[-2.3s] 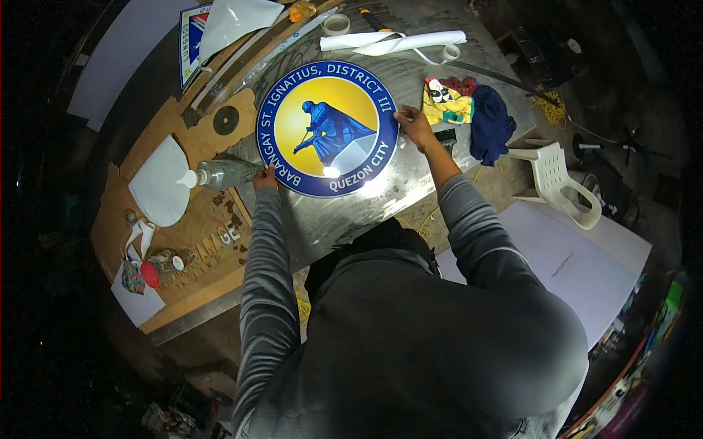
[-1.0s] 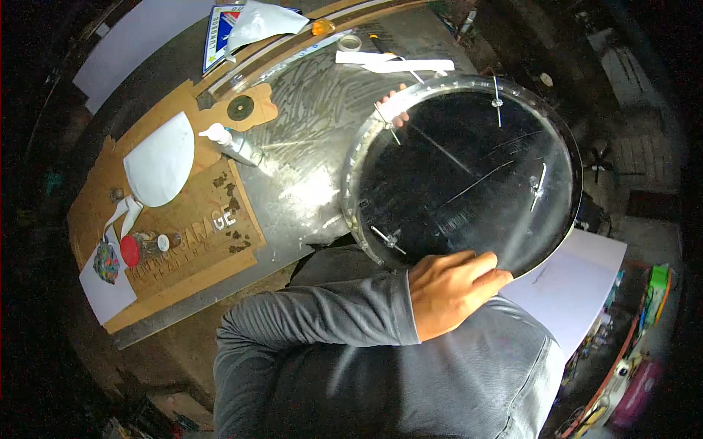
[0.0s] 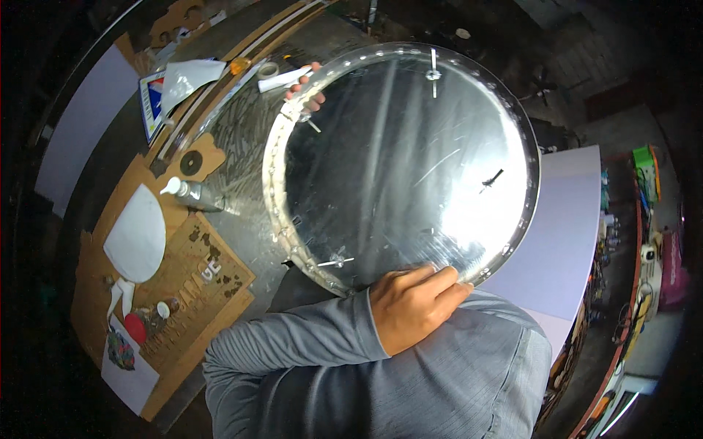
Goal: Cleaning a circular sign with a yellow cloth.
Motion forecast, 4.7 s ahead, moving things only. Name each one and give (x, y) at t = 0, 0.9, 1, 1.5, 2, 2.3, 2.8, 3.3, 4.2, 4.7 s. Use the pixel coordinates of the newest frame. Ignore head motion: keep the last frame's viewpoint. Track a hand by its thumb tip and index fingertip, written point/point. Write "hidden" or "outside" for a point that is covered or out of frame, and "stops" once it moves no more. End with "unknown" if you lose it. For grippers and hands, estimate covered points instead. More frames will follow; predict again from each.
round blue and yellow sign: (402, 171) (381, 179) (381, 177) (339, 130) (302, 166) (302, 174) (298, 176) stops
left hand: (451, 302)/(465, 283) (460, 295)/(466, 277) (461, 293)/(466, 274) (357, 193)/(356, 179) (260, 208)/(244, 203) (254, 220)/(250, 217) (251, 218)/(247, 216) (278, 254)/(274, 252) (301, 320)/(301, 317) (303, 321)/(303, 317)

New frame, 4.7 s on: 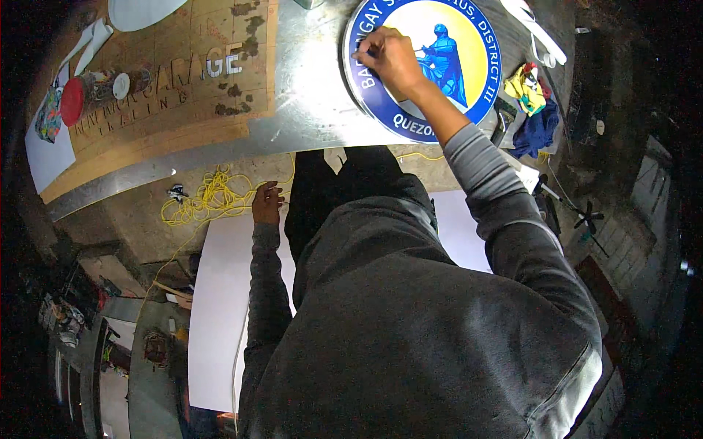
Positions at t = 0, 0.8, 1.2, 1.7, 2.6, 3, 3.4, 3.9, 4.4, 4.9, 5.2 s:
yellow cloth with green trim: (526, 89) (524, 85) (509, 82) (575, 99) (332, 152) (345, 192) (433, 164) (436, 52) (412, 47) (418, 89) (435, 56)
left hand: (274, 189)/(275, 183) (270, 155)/(279, 156) (288, 193)/(282, 191) (316, 136)/(311, 140) (271, 169)/(278, 144) (357, 176)/(339, 160) (363, 128)/(347, 103) (358, 109)/(326, 81) (369, 110)/(340, 83) stops
right hand: (358, 56)/(367, 51) (538, 95)/(537, 95) (524, 99)/(531, 103) (592, 103)/(588, 103) (382, 158)/(376, 137) (348, 215)/(346, 167) (472, 152)/(463, 122) (435, 50)/(444, 33) (411, 54)/(416, 46) (424, 94)/(425, 84) (432, 63)/(439, 57)

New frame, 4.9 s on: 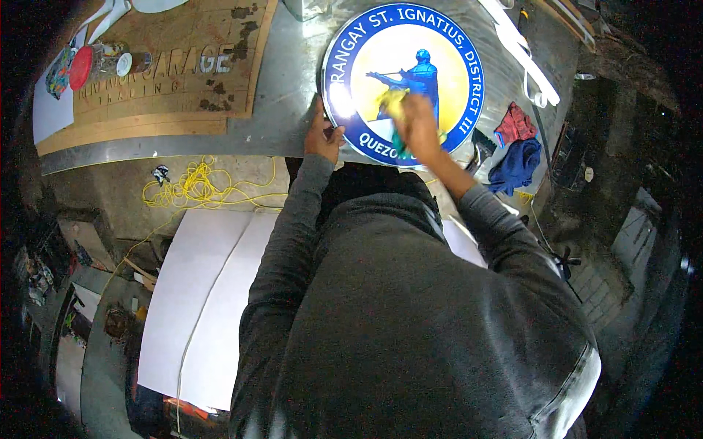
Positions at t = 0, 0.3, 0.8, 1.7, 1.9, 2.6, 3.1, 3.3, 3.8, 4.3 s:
yellow cloth with green trim: (393, 112) (416, 82) (358, 50) (328, 105) (335, 51) (453, 34) (471, 110) (458, 139) (391, 166) (353, 77)
left hand: (342, 129)/(316, 99) (343, 128)/(315, 98) (343, 128)/(316, 96) (346, 132)/(325, 104) (346, 125)/(319, 98) (336, 129)/(314, 103) (339, 127)/(316, 100) (339, 127)/(319, 99) (334, 124)/(316, 95) (314, 103)/(322, 101)
right hand: (397, 117)/(400, 108) (411, 88)/(418, 83) (357, 60)/(359, 47) (343, 102)/(334, 92) (341, 61)/(338, 46) (451, 25)/(465, 24) (477, 93)/(489, 102) (465, 126)/(476, 136) (393, 164)/(407, 157) (354, 73)/(360, 59)

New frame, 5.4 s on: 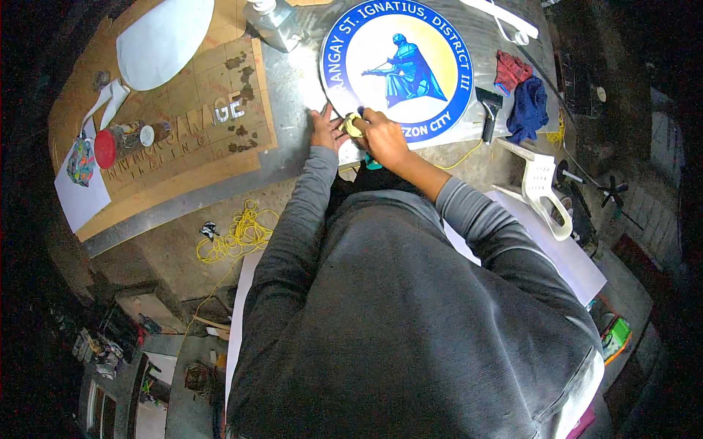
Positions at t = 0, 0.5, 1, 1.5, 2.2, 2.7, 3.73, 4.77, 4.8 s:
yellow cloth with green trim: (355, 130) (350, 121) (401, 149) (454, 130) (459, 44) (383, 2) (413, 11) (431, 137) (425, 140)
left hand: (309, 110)/(330, 104) (319, 107)/(328, 105) (344, 118)/(319, 98) (342, 119)/(316, 99) (347, 121)/(319, 100) (350, 118)/(324, 100) (356, 117)/(323, 100) (346, 115)/(323, 94) (347, 116)/(324, 94)
right hand: (361, 136)/(358, 123) (354, 127)/(354, 114) (403, 156)/(407, 146) (454, 130)/(461, 122) (458, 40)/(463, 32) (388, 2)/outside (410, 8)/outside (431, 135)/(441, 131) (425, 139)/(434, 134)

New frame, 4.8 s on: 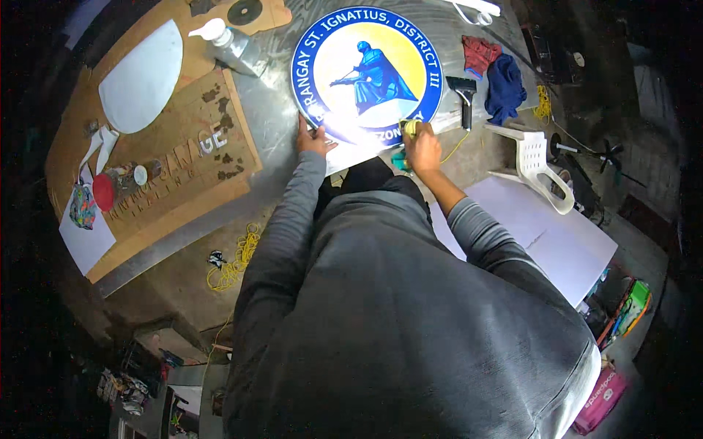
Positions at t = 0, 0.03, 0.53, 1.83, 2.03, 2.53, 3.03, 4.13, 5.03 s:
yellow cloth with green trim: (408, 136) (402, 140) (314, 117) (434, 88) (426, 61) (355, 18) (293, 73) (306, 29) (437, 86)
left hand: (323, 130)/(298, 114) (324, 130)/(299, 114) (298, 119)/(310, 113) (316, 130)/(296, 118) (314, 133)/(297, 121) (319, 132)/(304, 120) (320, 126)/(303, 117) (316, 127)/(301, 118) (316, 122)/(297, 113)
right hand: (407, 134)/(416, 128) (401, 139)/(410, 133) (318, 121)/(319, 112) (431, 82)/(443, 82) (424, 54)/(436, 52) (347, 21)/(354, 10) (300, 77)/(294, 70) (310, 32)/(313, 24) (433, 80)/(444, 77)

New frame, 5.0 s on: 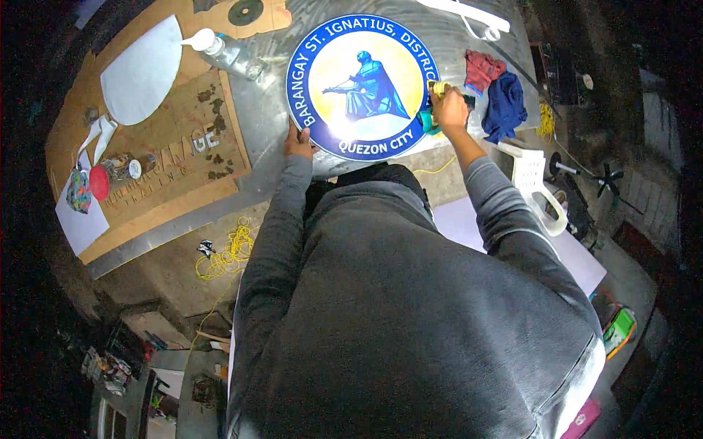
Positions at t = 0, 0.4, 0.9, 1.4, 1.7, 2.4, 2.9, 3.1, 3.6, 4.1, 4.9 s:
yellow cloth with green trim: (435, 99) (400, 146) (312, 124) (338, 154) (405, 148) (411, 45) (299, 48) (289, 99) (333, 26) (430, 70) (346, 151)
left hand: (309, 126)/(292, 115) (311, 124)/(295, 110) (285, 117)/(304, 111) (304, 120)/(304, 117) (311, 128)/(295, 114) (311, 131)/(295, 120) (314, 132)/(296, 118) (315, 130)/(296, 115) (314, 131)/(296, 118) (311, 131)/(294, 117) (298, 116)/(303, 111)
right hand: (431, 92)/(443, 90) (401, 147)/(410, 144) (312, 130)/(315, 122) (346, 159)/(343, 150) (411, 156)/(410, 145) (406, 40)/(417, 36) (307, 55)/(302, 45) (300, 100)/(291, 94) (338, 25)/(341, 16) (427, 63)/(440, 61) (351, 157)/(351, 147)

